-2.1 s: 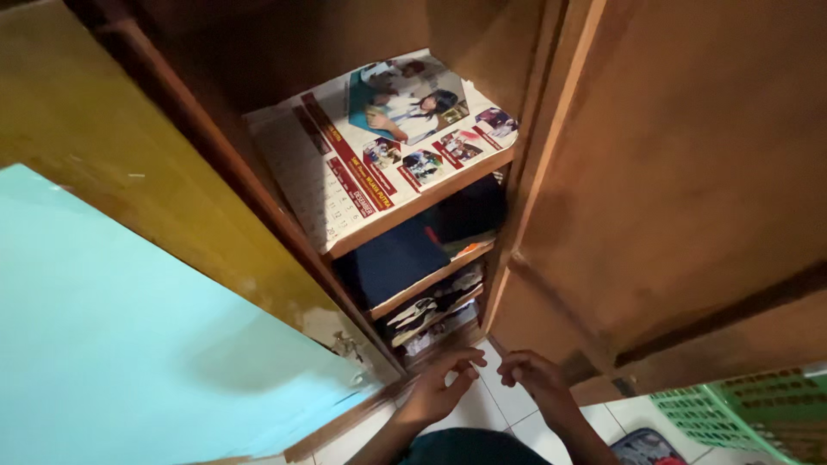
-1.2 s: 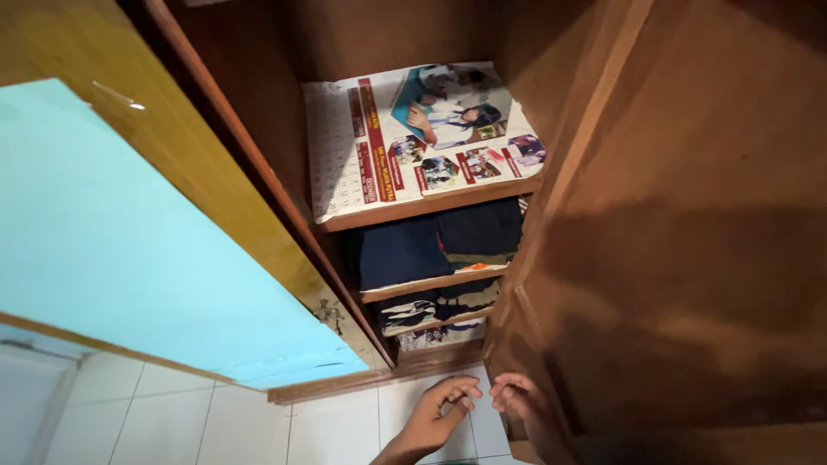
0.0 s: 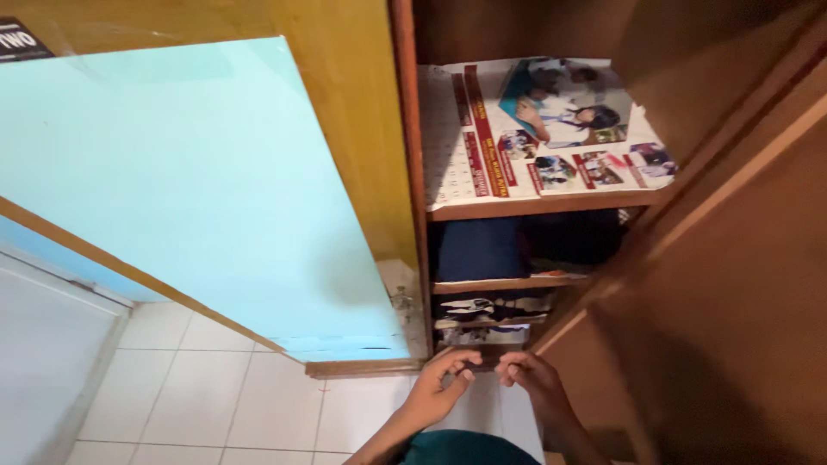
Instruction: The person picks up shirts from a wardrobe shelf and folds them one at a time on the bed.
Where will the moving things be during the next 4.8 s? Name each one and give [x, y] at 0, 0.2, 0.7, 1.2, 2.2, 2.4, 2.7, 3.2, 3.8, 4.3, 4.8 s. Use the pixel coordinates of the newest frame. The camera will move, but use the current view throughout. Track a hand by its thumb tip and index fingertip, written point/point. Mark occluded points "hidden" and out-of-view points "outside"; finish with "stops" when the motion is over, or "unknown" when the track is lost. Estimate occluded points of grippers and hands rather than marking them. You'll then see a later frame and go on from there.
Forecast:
folded navy collared shirt: [478, 247] [478, 247] [478, 247] [478, 247] [478, 247] [478, 247] [483, 247] [482, 247] [482, 257] [482, 274] [483, 277]
left hand: [468, 375]/[478, 358] [443, 373]/[452, 356] [454, 365]/[455, 337] [457, 324]/[460, 304] [457, 275]/[455, 258] [454, 268]/[454, 258] [459, 276]/[458, 264] [462, 267]/[459, 255] [460, 295]/[459, 277] [452, 326]/[452, 294] [454, 306]/[451, 287]
right hand: [512, 371]/[504, 365] [488, 362]/[481, 359] [500, 346]/[492, 345] [517, 306]/[510, 292] [519, 273]/[513, 261] [519, 273]/[515, 259] [522, 273]/[519, 257] [524, 261]/[518, 256] [521, 273]/[523, 261] [519, 305]/[518, 287] [521, 282]/[517, 278]

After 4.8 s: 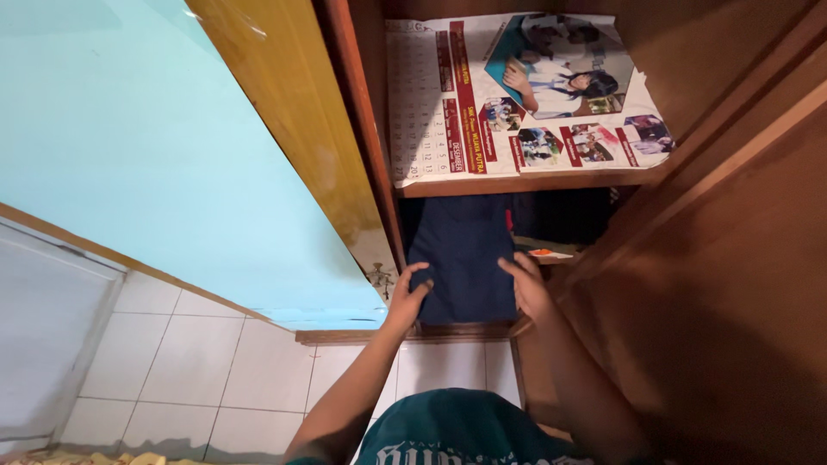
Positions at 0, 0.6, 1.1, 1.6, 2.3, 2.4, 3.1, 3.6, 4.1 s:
folded navy collared shirt: [461, 256] [462, 261] [464, 266] [461, 264] [447, 301] [441, 313] [416, 376] [392, 433] outside
left hand: [431, 284]/[429, 265] [435, 277]/[433, 250] [438, 273]/[439, 241] [437, 270]/[436, 235] [410, 315]/[417, 275] [405, 327]/[413, 287] [382, 400]/[380, 356] outside/[351, 422] outside
right hand: [501, 262]/[499, 256] [498, 257]/[493, 250] [494, 263]/[489, 237] [492, 268]/[488, 233] [482, 325]/[492, 284] [475, 340]/[487, 297] [454, 386]/[450, 340] [438, 425]/[423, 380] [371, 464]/[351, 421]

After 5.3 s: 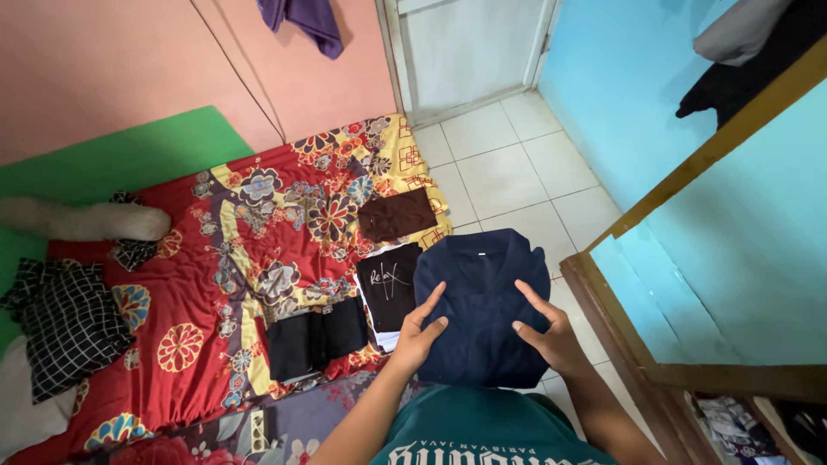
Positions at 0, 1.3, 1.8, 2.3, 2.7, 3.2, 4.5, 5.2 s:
folded navy collared shirt: [482, 309] [619, 248] [651, 243] [636, 216] [590, 176] [516, 148] [468, 136] [494, 86]
left hand: [446, 322]/[444, 286] [590, 265]/[580, 231] [619, 261]/[608, 227] [607, 234]/[595, 203] [567, 197]/[553, 168] [497, 169]/[481, 143] [464, 161]/[438, 148] [496, 106]/[469, 99]
right hand: [515, 328]/[515, 284] [654, 258]/[647, 218] [688, 253]/[682, 212] [672, 225]/[665, 187] [623, 181]/[612, 147] [547, 150]/[533, 120] [493, 122]/[467, 104] [513, 74]/[487, 61]

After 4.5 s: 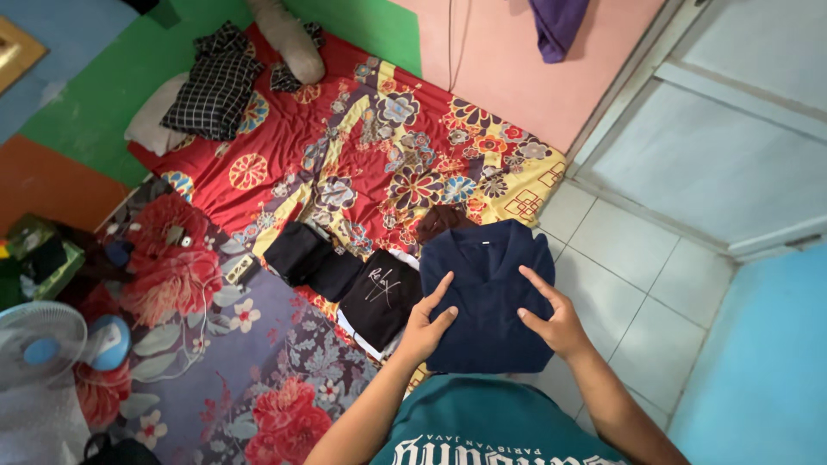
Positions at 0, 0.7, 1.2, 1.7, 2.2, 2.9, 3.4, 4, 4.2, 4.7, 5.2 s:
folded navy collared shirt: [486, 297] [612, 269] [653, 250] [626, 209] [578, 160] [578, 141] [628, 132] [599, 152] [562, 166] [484, 201] [442, 206]
left hand: [456, 312]/[452, 275] [551, 298]/[538, 262] [580, 283]/[566, 246] [560, 249]/[547, 216] [523, 209]/[510, 177] [534, 199]/[507, 175] [582, 198]/[552, 179] [582, 215]/[547, 204] [559, 224]/[526, 215] [499, 245]/[476, 238] [461, 241]/[441, 232]
right hand: [520, 313]/[521, 270] [613, 286]/[606, 245] [638, 272]/[629, 232] [620, 239]/[611, 201] [578, 197]/[569, 161] [573, 173]/[552, 142] [613, 165]/[587, 141] [602, 184]/[571, 165] [577, 198]/[549, 179] [516, 223]/[496, 210] [476, 225]/[459, 213]

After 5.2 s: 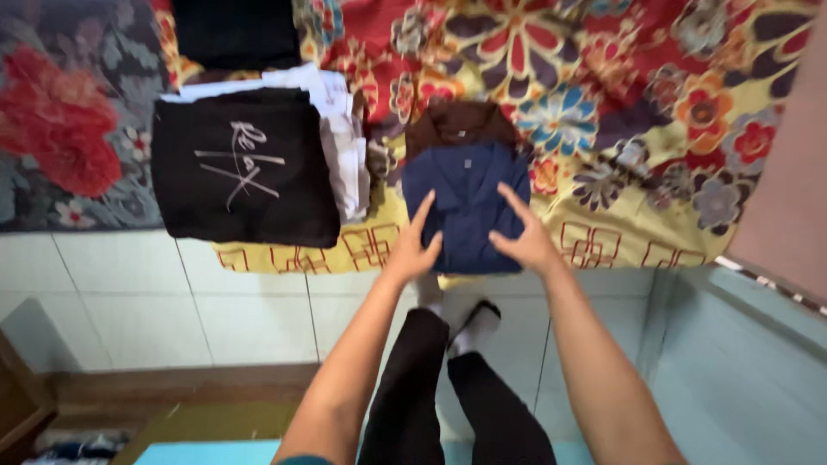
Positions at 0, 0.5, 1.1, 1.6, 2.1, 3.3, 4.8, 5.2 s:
folded navy collared shirt: [467, 208] [460, 155] [460, 176] [462, 167] [459, 164] [461, 184] stops
left hand: [441, 234]/[432, 188] [436, 213]/[402, 178] [427, 216]/[413, 199] [432, 175]/[417, 155] [432, 180]/[402, 153] [431, 334]/[435, 340] outside outside
right hand: [492, 237]/[500, 185] [493, 196]/[521, 174] [496, 211]/[503, 200] [495, 166]/[504, 149] [496, 181]/[512, 177] [545, 332]/[541, 314] outside outside

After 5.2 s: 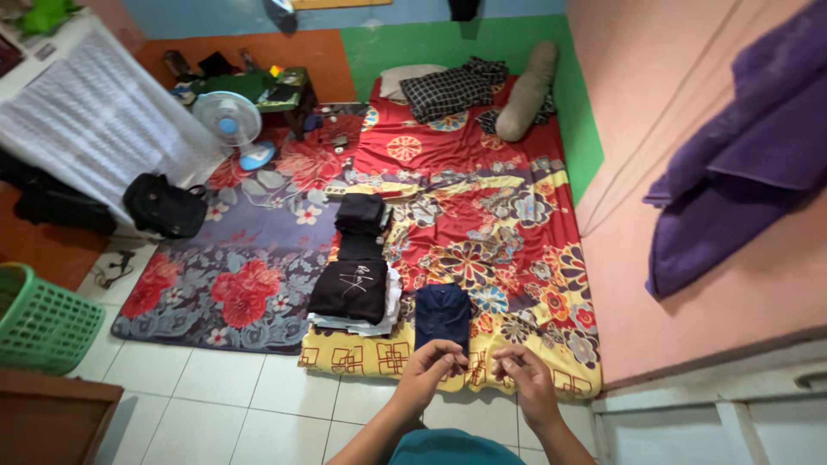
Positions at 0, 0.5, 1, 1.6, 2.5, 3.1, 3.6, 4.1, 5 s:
left hand: [451, 358]/[459, 351] [385, 350]/[393, 341] [286, 338]/[294, 330] [204, 347]/[214, 338] [230, 319]/[235, 310] [262, 318]/[267, 309] [224, 319]/[230, 310] [133, 330]/[141, 321] [42, 369]/[51, 358]
right hand: [506, 361]/[497, 357] [445, 327]/[436, 327] [346, 321]/[341, 321] [257, 332]/[252, 333] [279, 288]/[275, 293] [301, 284]/[296, 288] [258, 295]/[254, 300] [178, 306]/[175, 312] [103, 337]/[101, 344]

